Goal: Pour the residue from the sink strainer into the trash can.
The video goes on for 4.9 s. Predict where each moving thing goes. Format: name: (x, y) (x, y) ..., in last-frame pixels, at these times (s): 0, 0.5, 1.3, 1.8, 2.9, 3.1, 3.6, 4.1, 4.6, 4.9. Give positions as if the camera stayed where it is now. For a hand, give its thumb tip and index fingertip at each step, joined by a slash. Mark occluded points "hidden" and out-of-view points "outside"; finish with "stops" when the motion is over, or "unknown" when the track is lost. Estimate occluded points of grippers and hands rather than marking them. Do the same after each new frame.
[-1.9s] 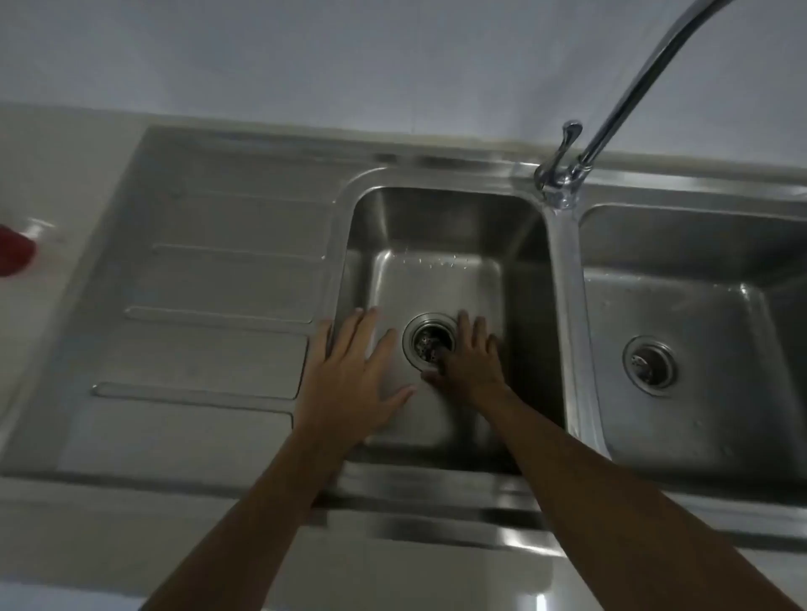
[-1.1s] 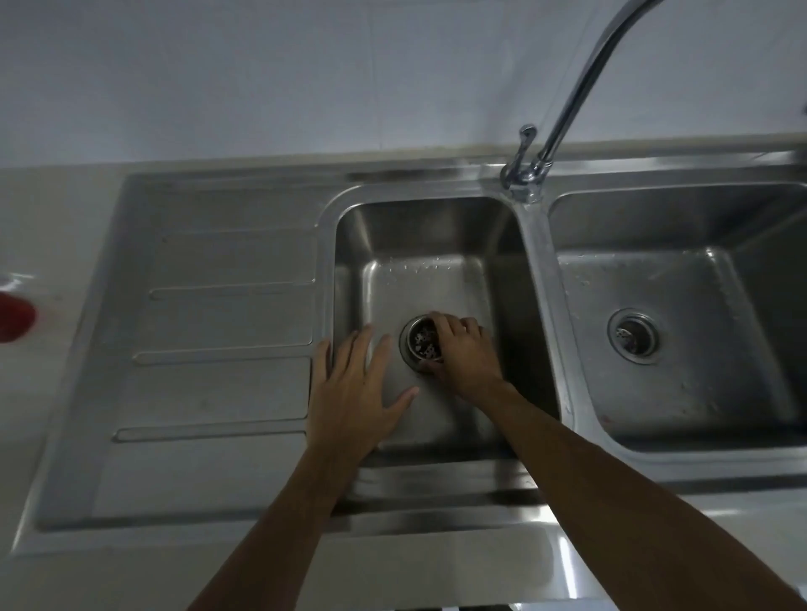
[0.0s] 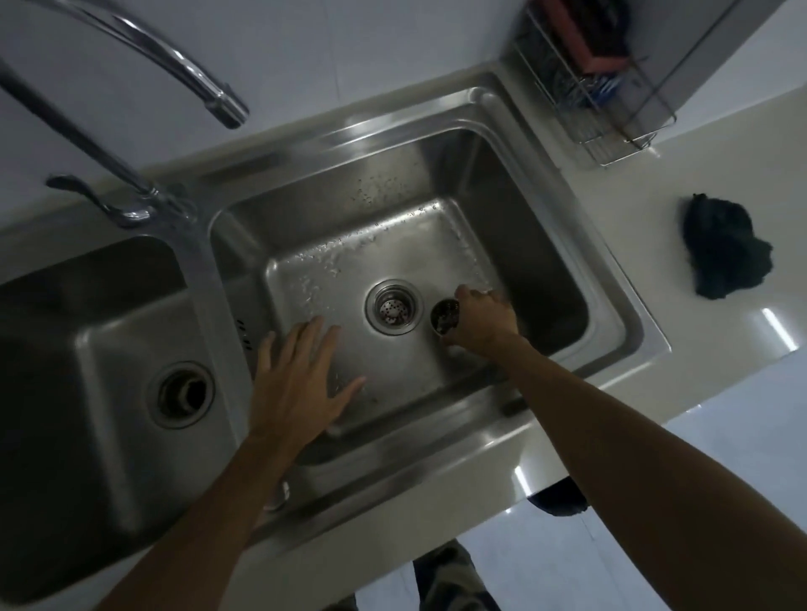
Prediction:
perforated metal sink strainer cup: (395, 307) (395, 307) (395, 307) (390, 307) (374, 360) (373, 361) (372, 361) (383, 357) stops
left hand: (359, 376)/(327, 330) (357, 373)/(323, 332) (356, 369)/(324, 332) (359, 369)/(325, 332) (346, 376)/(313, 336) (346, 375)/(311, 335) (346, 377)/(311, 339) (506, 262)/(456, 218) (634, 205)/(587, 141) (608, 223)/(560, 167)
right hand: (443, 338)/(460, 299) (441, 342)/(457, 298) (396, 322)/(403, 313) (392, 325)/(394, 307) (378, 382)/(382, 335) (378, 382)/(381, 335) (377, 381)/(382, 332) (507, 228)/(517, 219) (623, 167)/(639, 112) (631, 152)/(632, 127)

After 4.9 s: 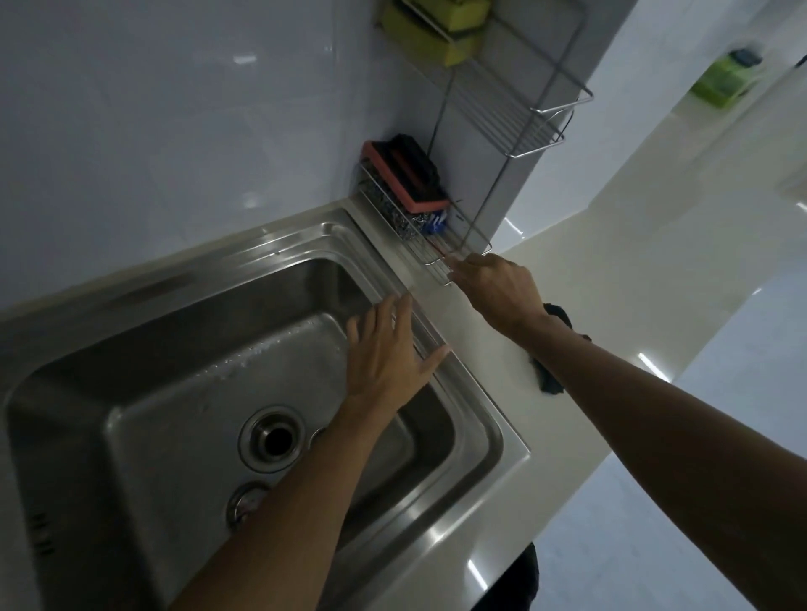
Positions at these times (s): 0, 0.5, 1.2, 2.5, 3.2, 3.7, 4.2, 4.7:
perforated metal sink strainer cup: (248, 508) (248, 508) (253, 509) outside (481, 583) (477, 566) (486, 558) (481, 565)
thin red stick: (444, 256) (428, 290) (272, 491) outside (507, 603) (502, 587) (511, 581) (505, 588)
left hand: (448, 343)/(402, 293) (338, 418)/(293, 363) (254, 548)/(244, 479) outside/(642, 571) (479, 605)/(481, 565) (472, 586)/(482, 546) stops
right hand: (457, 279)/(454, 258) (443, 297)/(434, 282) (258, 485)/(274, 480) outside (506, 597)/(498, 592) (500, 579)/(490, 579) (505, 572)/(496, 569) (503, 579)/(492, 579)

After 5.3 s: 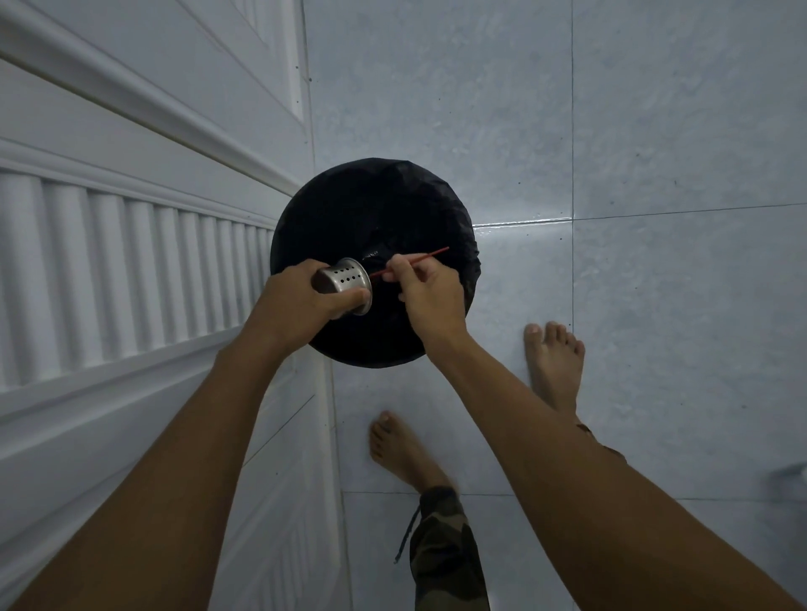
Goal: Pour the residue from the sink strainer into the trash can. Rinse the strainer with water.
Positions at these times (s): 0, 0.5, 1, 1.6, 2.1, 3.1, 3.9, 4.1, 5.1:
perforated metal sink strainer cup: (348, 286) (356, 276) (348, 275) (356, 275) (352, 287) (350, 280) (353, 286) (355, 285) (305, 238)
thin red stick: (410, 262) (419, 256) (400, 256) (406, 246) (395, 258) (403, 259) (412, 261) (403, 265) (447, 231)
left hand: (364, 289)/(337, 268) (371, 282)/(344, 253) (362, 280)/(334, 249) (372, 292)/(346, 255) (361, 272)/(352, 284) (373, 301)/(344, 256) (367, 286)/(338, 265) (370, 292)/(344, 268) (376, 270)/(267, 202)
right hand: (397, 257)/(388, 266) (407, 249)/(397, 259) (377, 260)/(368, 267) (389, 246)/(381, 256) (375, 265)/(370, 273) (385, 262)/(377, 271) (404, 256)/(398, 263) (387, 268)/(382, 272) (440, 223)/(428, 221)

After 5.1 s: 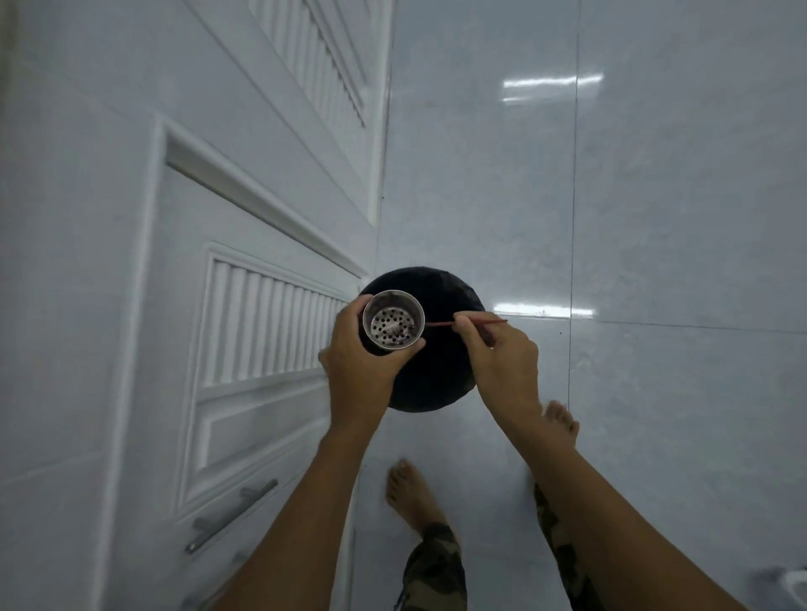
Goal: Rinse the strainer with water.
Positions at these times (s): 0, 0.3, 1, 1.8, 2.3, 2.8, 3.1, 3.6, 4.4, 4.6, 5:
perforated metal sink strainer cup: hidden outside outside outside outside outside outside (0, 313) (397, 355) (399, 348) (394, 348)
perforated metal sink strainer cup: (393, 320) (265, 135) hidden outside outside outside outside outside hidden hidden hidden
thin red stick: (467, 322) (507, 117) hidden outside outside outside hidden (174, 197) (437, 350) (432, 349) (428, 341)
left hand: (427, 340)/(375, 299) (388, 188)/(218, 97) unknown
right hand: (463, 319)/(457, 315) (501, 102)/(475, 107) unknown

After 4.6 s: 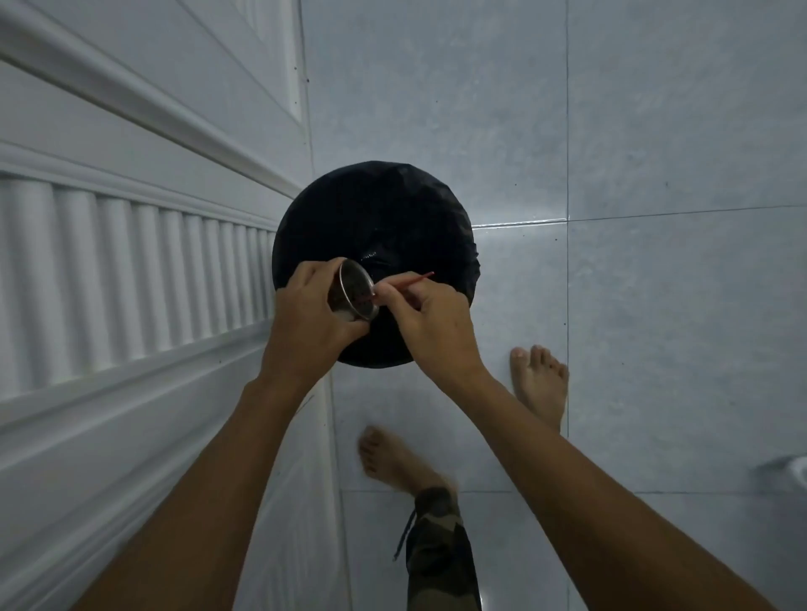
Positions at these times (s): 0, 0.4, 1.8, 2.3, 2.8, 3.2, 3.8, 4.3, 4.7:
perforated metal sink strainer cup: (354, 291) (348, 292) (344, 283) (356, 291) (358, 283) (354, 274) (355, 288) (365, 280) (357, 285)
thin red stick: (402, 286) (394, 275) (410, 264) (414, 270) (407, 272) (413, 273) (415, 269) stops
left hand: (370, 321)/(345, 264) (368, 322)/(336, 254) (362, 301)/(332, 258) (371, 302)/(344, 269) (372, 296)/(342, 260) (371, 293)/(342, 246) (373, 296)/(339, 265) (380, 287)/(355, 267) (374, 295)/(344, 265)
right hand: (384, 287)/(378, 290) (386, 272)/(380, 274) (403, 258)/(396, 263) (406, 263)/(400, 267) (388, 272)/(380, 276) (394, 273)/(385, 279) (408, 262)/(400, 266) (398, 267)/(390, 272) (417, 257)/(413, 261)

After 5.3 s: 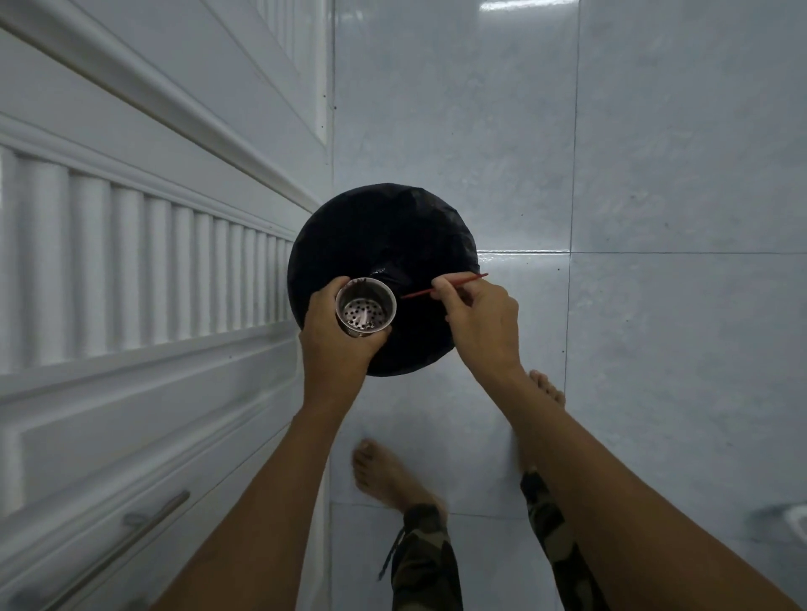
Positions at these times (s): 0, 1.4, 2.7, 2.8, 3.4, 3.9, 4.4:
perforated metal sink strainer cup: (366, 307) hidden outside stops

